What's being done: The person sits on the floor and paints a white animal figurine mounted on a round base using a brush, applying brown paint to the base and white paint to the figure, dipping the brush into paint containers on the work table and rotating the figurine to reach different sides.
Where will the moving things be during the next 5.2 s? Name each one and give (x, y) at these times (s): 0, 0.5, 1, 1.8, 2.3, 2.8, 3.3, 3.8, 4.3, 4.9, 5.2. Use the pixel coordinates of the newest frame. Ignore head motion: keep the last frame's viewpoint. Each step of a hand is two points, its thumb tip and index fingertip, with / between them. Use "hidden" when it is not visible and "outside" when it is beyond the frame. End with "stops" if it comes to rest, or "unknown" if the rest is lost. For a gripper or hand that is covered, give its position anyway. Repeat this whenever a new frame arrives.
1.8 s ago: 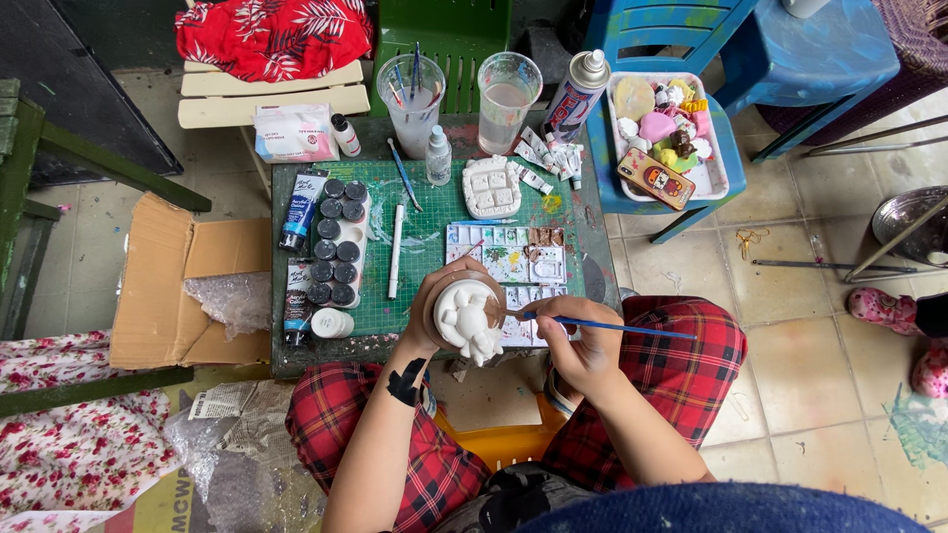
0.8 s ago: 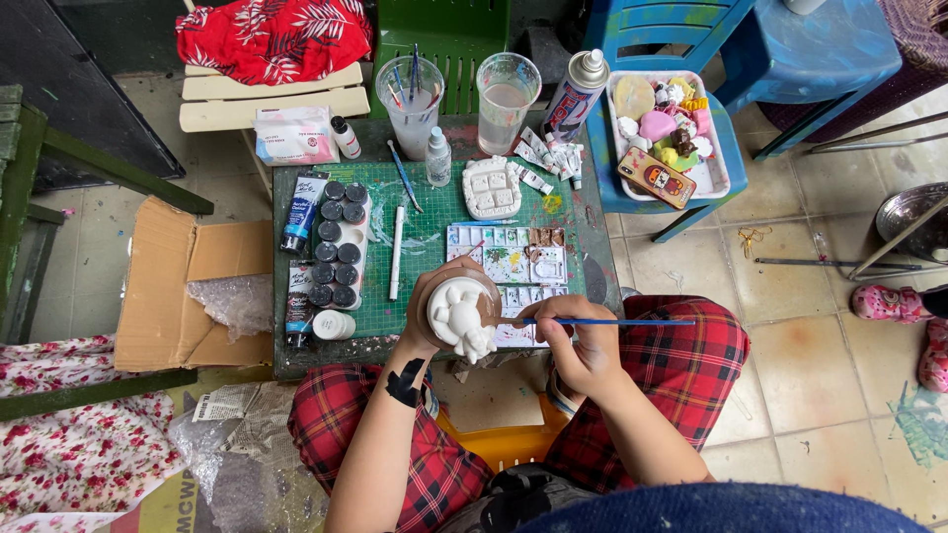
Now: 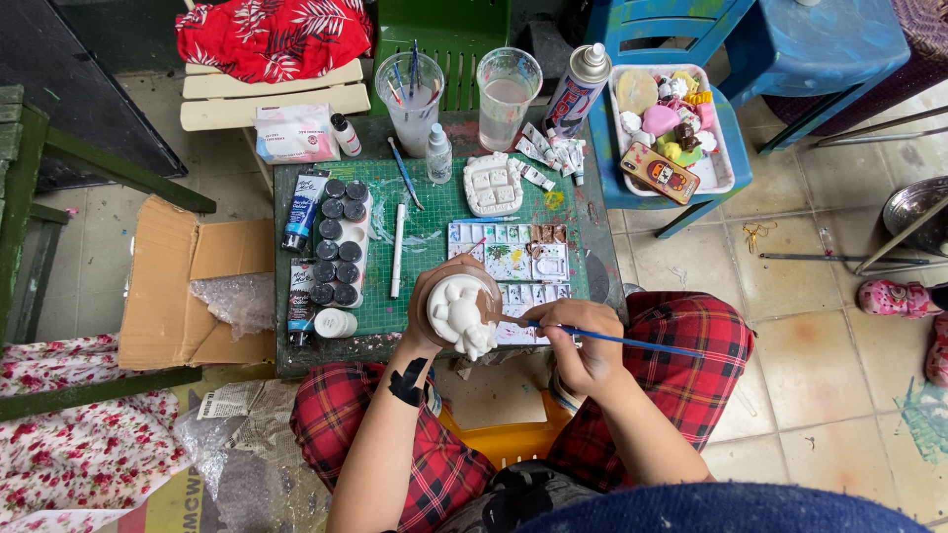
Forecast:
white animal figurine on round brown base: (462, 312) (458, 310) (460, 310) (452, 307) (454, 310) (457, 317) (464, 319) (466, 320) (476, 316) (463, 268) (432, 254)
long blue paintbrush with brown tip: (598, 336) (588, 302) (586, 292) (579, 288) (586, 269) (598, 312) (599, 290) (608, 272) (597, 277) (633, 204) (597, 222)
left hand: (490, 304)/(489, 288) (492, 305)/(493, 288) (492, 309)/(495, 292) (489, 304)/(491, 285) (491, 304)/(493, 284) (489, 306)/(492, 286) (491, 309)/(496, 288) (484, 310)/(491, 287) (453, 266)/(491, 288) (432, 262)/(433, 240) (396, 252)/(398, 233)
right hand: (547, 325)/(548, 325) (555, 307)/(551, 306) (547, 305)/(542, 305) (545, 301)/(539, 299) (554, 280)/(548, 278) (553, 308)/(546, 310) (561, 289)/(548, 294) (582, 276)/(575, 274) (552, 278)/(545, 282) (610, 198)/(607, 199) (574, 218)/(579, 215)

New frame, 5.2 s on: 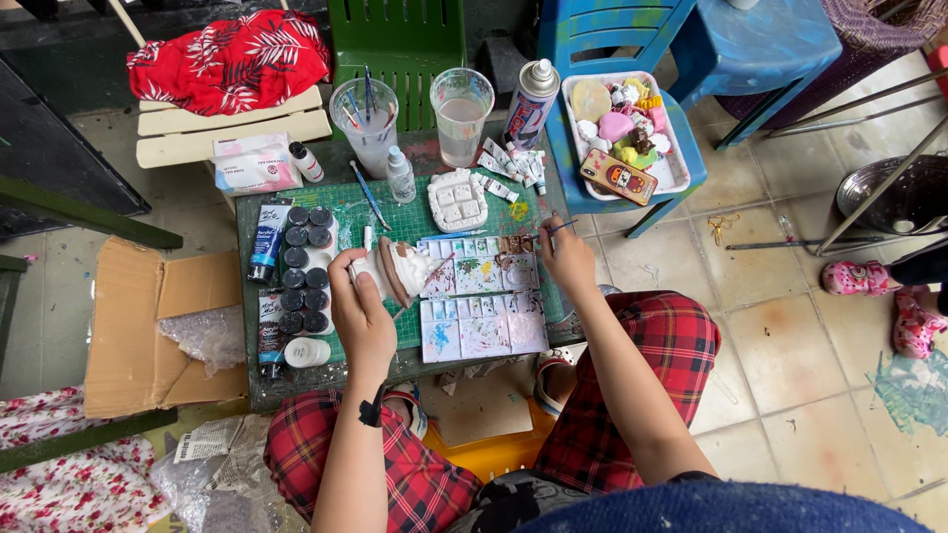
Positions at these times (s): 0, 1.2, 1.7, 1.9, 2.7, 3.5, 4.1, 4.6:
white animal figurine on round brown base: (397, 272) (387, 278) (399, 279) (403, 287) (413, 299) (429, 307) (427, 310) (421, 284)
long blue paintbrush with brown tip: (560, 228) (555, 244) (577, 240) (560, 265) (513, 243) (529, 235) (528, 249) (546, 291)
left hand: (360, 273)/(362, 254) (350, 275)/(355, 262) (359, 272)/(364, 261) (371, 275)/(376, 265) (384, 291)/(392, 278) (406, 307)/(397, 282) (401, 308)/(393, 285) (389, 281)/(386, 259)
right hand: (537, 226)/(542, 223) (535, 236)/(539, 233) (553, 235)/(548, 236) (534, 268)/(532, 271) (508, 240)/(499, 245) (509, 241)/(503, 248) (517, 251)/(508, 259) (511, 294)/(509, 295)

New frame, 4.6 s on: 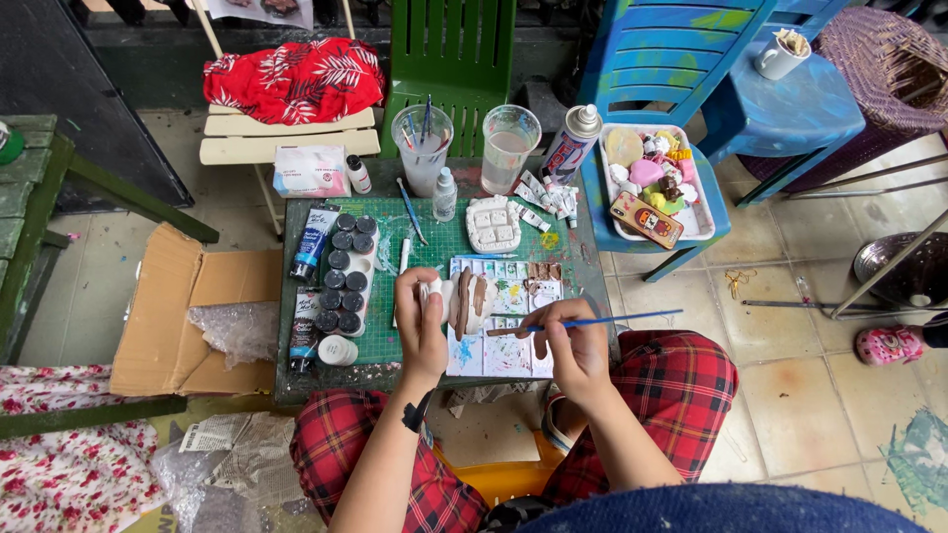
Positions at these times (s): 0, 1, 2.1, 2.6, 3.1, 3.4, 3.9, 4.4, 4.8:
white animal figurine on round brown base: (462, 302) (461, 302) (463, 304) (465, 305) (463, 296) (461, 289) (454, 286) stops
long blue paintbrush with brown tip: (584, 321) (554, 297) (556, 300) (568, 279) (585, 294) (551, 323) (549, 324) (546, 335) (546, 333)
left hand: (434, 296)/(432, 275) (436, 291)/(437, 275) (437, 291)/(438, 277) (439, 294)/(440, 280) (425, 279)/(443, 268) (423, 283)/(441, 273) (415, 286)/(421, 274) stops
right hand: (550, 320)/(547, 321) (523, 302)/(521, 306) (531, 303)/(525, 306) (542, 280)/(534, 283) (550, 292)/(550, 292) (508, 308)/(519, 306) (509, 309)/(516, 309) (499, 314)/(503, 311) (505, 315)/(507, 314)

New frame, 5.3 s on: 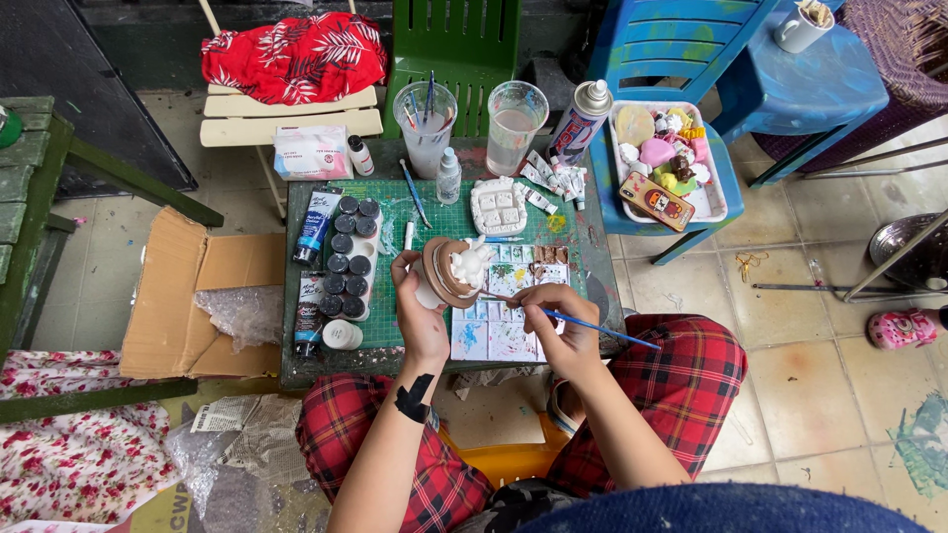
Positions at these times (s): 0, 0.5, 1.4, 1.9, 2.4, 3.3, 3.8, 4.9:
white animal figurine on round brown base: (450, 272) (449, 283) (447, 287) (447, 287) (446, 285) (404, 257) (396, 251) (394, 260)
long blue paintbrush with brown tip: (572, 320) (563, 321) (562, 333) (557, 360) (550, 357) (629, 183) (528, 121) (597, 261)
left hand: (407, 272)/(419, 254) (411, 286)/(415, 262) (412, 296)/(408, 275) (413, 296)/(409, 275) (403, 285)/(412, 268) (378, 258)/(411, 240) (380, 266)/(402, 251) (373, 275)/(397, 259)
right hand: (526, 305)/(526, 303) (516, 305)/(514, 308) (515, 313)/(511, 314) (510, 327)/(509, 329) (506, 332)/(508, 333) (619, 166)/(613, 168) (521, 95)/(525, 93) (626, 256)/(620, 261)

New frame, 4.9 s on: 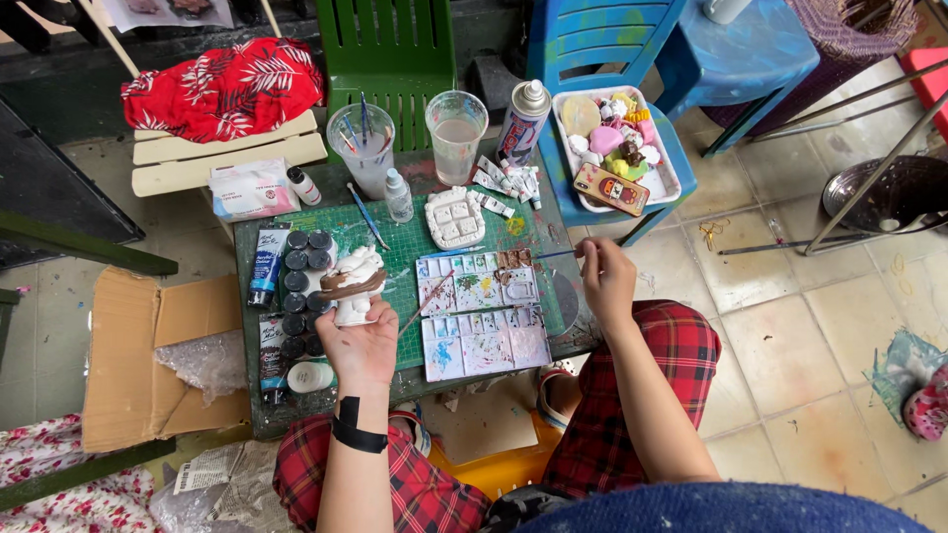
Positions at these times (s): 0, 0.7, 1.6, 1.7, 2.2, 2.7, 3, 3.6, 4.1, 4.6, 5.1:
white animal figurine on round brown base: (354, 284) (355, 290) (360, 287) (360, 287) (339, 287) (370, 280) (384, 283) (402, 290) (399, 289) (398, 288) (402, 296)
long blue paintbrush with brown tip: (560, 253) (539, 269) (550, 259) (548, 260) (548, 258) (576, 260) (523, 300) (495, 321) (498, 323) (508, 329) (515, 343)
left hand: (334, 304)/(356, 283) (335, 308)/(358, 288) (335, 304)/(360, 286) (333, 307)/(359, 288) (321, 311)/(341, 280) (334, 299)/(364, 267) (340, 296)/(369, 258) (355, 299)/(381, 273) (352, 298)/(381, 263) (350, 298)/(383, 260) (359, 298)/(394, 268)
right hand: (587, 245)/(582, 251) (549, 265)/(544, 269) (563, 256)/(557, 261) (560, 257)/(556, 264) (566, 252)/(556, 263) (595, 254)/(590, 260) (541, 297)/(533, 297) (501, 318)/(496, 317) (499, 322)/(496, 319) (507, 326)/(501, 320) (503, 335)/(496, 336)

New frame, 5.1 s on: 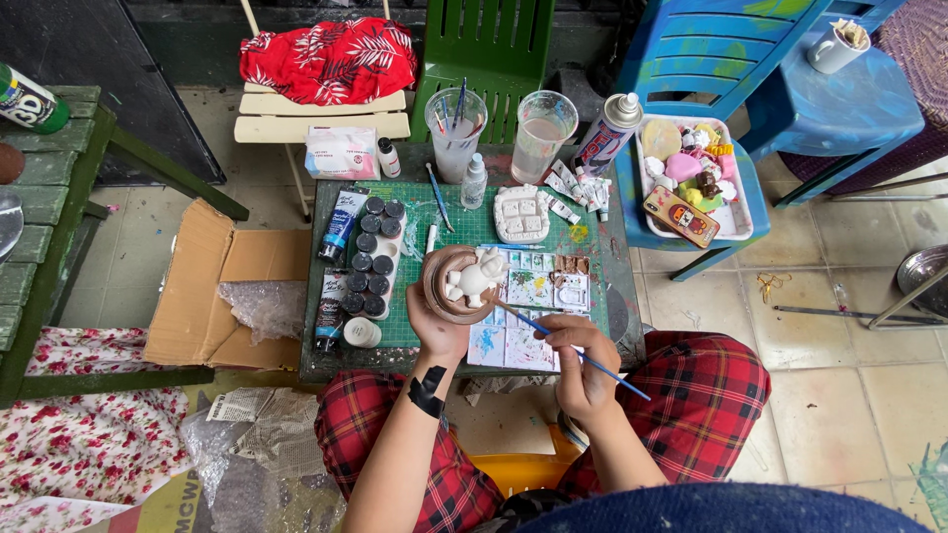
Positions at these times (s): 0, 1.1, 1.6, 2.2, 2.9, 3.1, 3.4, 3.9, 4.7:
white animal figurine on round brown base: (462, 283) (457, 288) (452, 285) (456, 288) (470, 291) (465, 298) (444, 288) (437, 289) (443, 280)
long blue paintbrush with brown tip: (572, 349) (558, 372) (561, 349) (567, 360) (538, 263) (543, 267) (574, 259) (597, 261) hidden
left hand: (422, 276)/(460, 254) (424, 282)/(451, 260) (412, 284)/(439, 258) (419, 282)/(447, 260) (431, 281)/(450, 268) (427, 286)/(447, 272) (403, 283)/(436, 261) (392, 291)/(422, 263) (399, 278)/(431, 253)
right hand: (562, 340)/(554, 339) (549, 363)/(544, 366) (557, 342)/(551, 341) (557, 350)/(549, 349) (487, 306)/(520, 266) (503, 297)/(528, 267) (624, 313)/(578, 262) (638, 311)/(602, 272) (589, 205)/(594, 175)

